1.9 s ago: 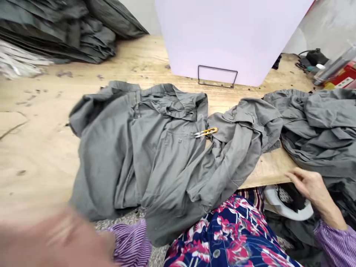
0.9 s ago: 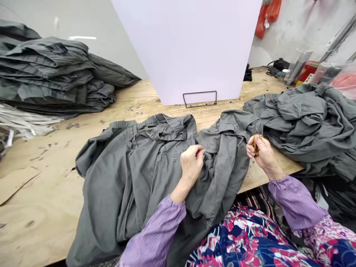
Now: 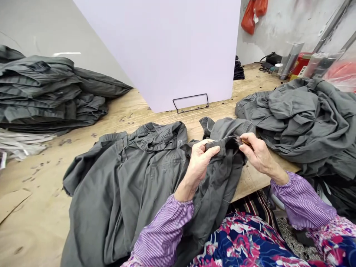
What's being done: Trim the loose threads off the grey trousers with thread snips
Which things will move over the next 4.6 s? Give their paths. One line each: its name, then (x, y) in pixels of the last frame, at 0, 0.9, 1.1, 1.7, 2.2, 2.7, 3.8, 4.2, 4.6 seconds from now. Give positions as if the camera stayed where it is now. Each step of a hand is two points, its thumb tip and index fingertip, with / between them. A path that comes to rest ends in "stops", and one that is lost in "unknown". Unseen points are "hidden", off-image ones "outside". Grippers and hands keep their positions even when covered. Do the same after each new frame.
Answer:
yellow thread snips: (241, 140) (235, 145) (238, 145) (236, 147) (233, 145) (251, 151) (248, 175) (250, 178) (242, 168)
grey trousers: (218, 174) (218, 179) (219, 180) (221, 180) (219, 178) (216, 169) (224, 169) (219, 164) (219, 162)
left hand: (221, 148)/(219, 146) (227, 154)/(227, 150) (227, 154)/(227, 150) (228, 156)/(226, 152) (220, 151)/(216, 141) (192, 150)/(194, 149) (214, 163)/(216, 167) (233, 171)/(233, 174) (234, 172)/(229, 168)
right hand: (239, 146)/(238, 141) (236, 151)/(239, 149) (238, 152)/(240, 149) (236, 152)/(237, 153) (237, 149)/(240, 149) (245, 148)/(241, 149) (244, 170)/(241, 171) (245, 173)/(241, 172) (237, 166)/(235, 165)

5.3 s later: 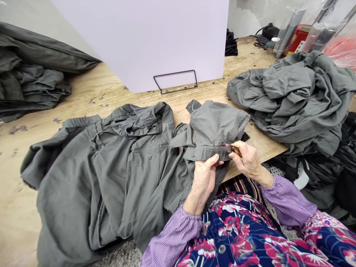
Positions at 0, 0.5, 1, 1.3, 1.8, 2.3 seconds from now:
yellow thread snips: (234, 149) (231, 147) (225, 147) (252, 127) (234, 106) (213, 145)
grey trousers: (207, 148) (206, 149) (207, 147) (198, 153) (190, 156) (193, 156)
left hand: (219, 155)/(214, 150) (217, 155)/(214, 152) (215, 155)/(210, 154) (181, 152)/(174, 158) (164, 145)/(158, 148) (167, 141)/(162, 144)
right hand: (230, 155)/(231, 147) (230, 151)/(230, 147) (226, 150)/(226, 149) (242, 130)/(245, 124) (225, 106)/(227, 113) (210, 143)/(206, 142)

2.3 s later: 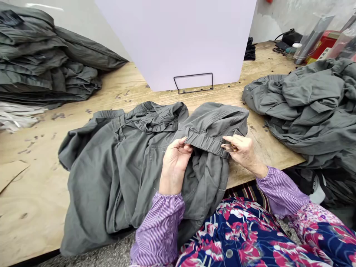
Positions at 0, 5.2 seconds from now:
yellow thread snips: (229, 147) (230, 69)
grey trousers: (209, 156) (185, 172)
right hand: (226, 145)/(222, 143) (227, 75)/(234, 75)

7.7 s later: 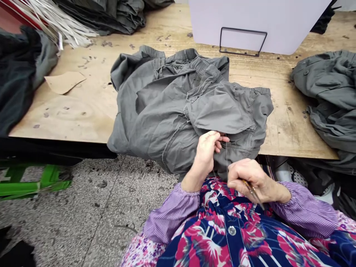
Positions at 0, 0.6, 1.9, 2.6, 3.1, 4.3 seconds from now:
yellow thread snips: (252, 192) (228, 145) (230, 122) (248, 116) (248, 120) (246, 121)
grey trousers: (225, 122) (223, 122) (224, 123) (228, 118) (223, 121) (225, 115)
left hand: (223, 134)/(224, 141) (209, 133)/(210, 137) (195, 114)/(197, 114) (226, 122)/(221, 127) (181, 131)/(178, 125) (229, 121)/(226, 117)
right hand: (228, 187)/(235, 191) (234, 140)/(226, 128) (233, 125)/(235, 122) (241, 116)/(247, 120) (239, 119)/(244, 125) (238, 118)/(243, 125)

